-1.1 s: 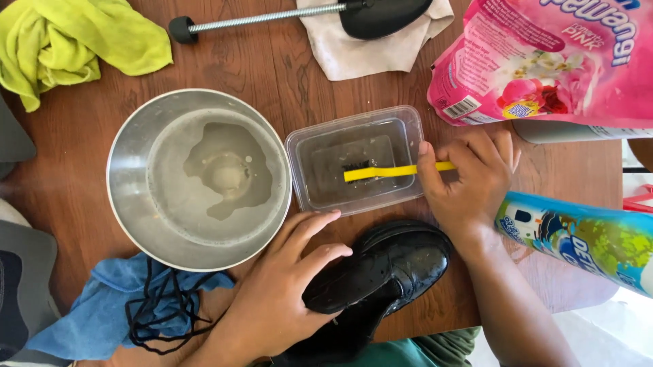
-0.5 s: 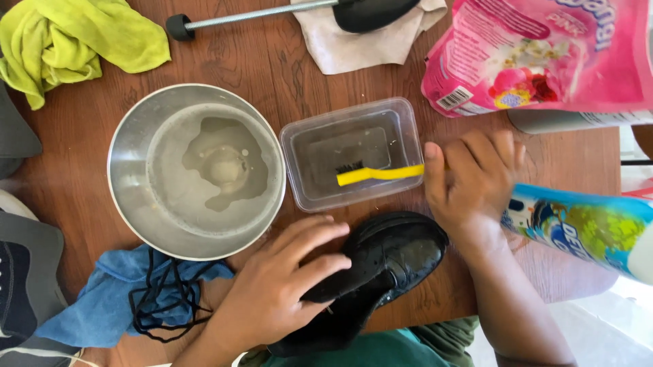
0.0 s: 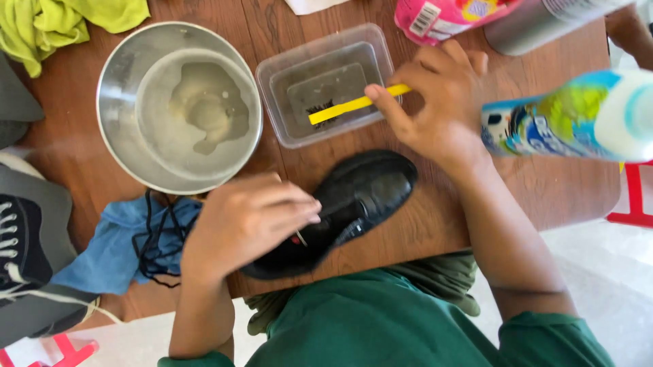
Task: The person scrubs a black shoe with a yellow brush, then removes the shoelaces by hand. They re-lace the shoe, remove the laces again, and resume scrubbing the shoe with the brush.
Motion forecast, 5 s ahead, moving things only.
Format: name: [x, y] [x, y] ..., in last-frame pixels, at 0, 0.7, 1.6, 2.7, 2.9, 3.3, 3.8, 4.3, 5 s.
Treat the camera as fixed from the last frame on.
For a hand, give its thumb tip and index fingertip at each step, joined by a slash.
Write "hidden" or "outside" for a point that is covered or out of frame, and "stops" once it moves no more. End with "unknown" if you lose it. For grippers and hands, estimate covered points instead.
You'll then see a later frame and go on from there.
black shoe: [335, 214] [330, 222] [332, 245] [317, 247] [325, 251] [321, 248] [312, 247] [312, 247] [324, 244]
yellow brush: [361, 103] [400, 209] [366, 263] [373, 252] [323, 307] [339, 275] [343, 253] [322, 284] [378, 230]
left hand: [319, 214]/[314, 213] [328, 257]/[303, 265] [282, 253]/[299, 238] [275, 252]/[275, 260] [282, 254]/[274, 268] [279, 266]/[293, 267] [266, 332]/[302, 237] outside/[309, 246] [296, 267]/[306, 243]
right hand: [367, 88]/[394, 95] [428, 195]/[423, 189] [399, 227]/[405, 246] [410, 217]/[424, 243] [331, 284]/[355, 288] [363, 238]/[399, 265] [371, 212]/[393, 220] [339, 246]/[360, 247] [415, 190]/[421, 210]

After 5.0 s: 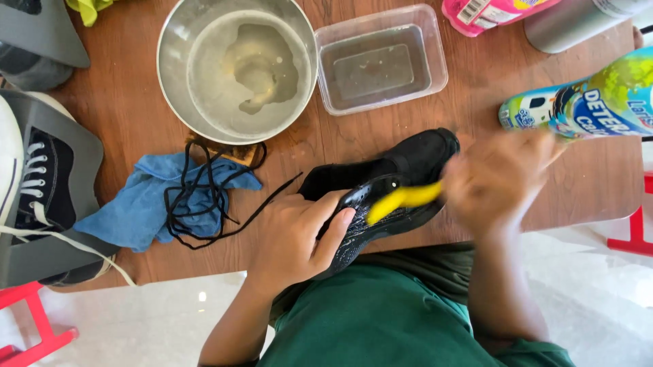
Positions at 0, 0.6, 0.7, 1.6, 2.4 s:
black shoe: [373, 194] [374, 188] [371, 186] [362, 185] [361, 185]
yellow brush: [418, 195] [396, 218] [445, 177] [395, 225] [430, 193]
left hand: [346, 212]/[352, 196] [342, 207]/[344, 192] [345, 208]/[344, 191] [333, 202]/[330, 184] [332, 200]/[322, 179]
right hand: [461, 155]/[465, 175] [429, 178]/[432, 205] [501, 149]/[499, 162] [494, 164]/[506, 194] [487, 162]/[485, 180]

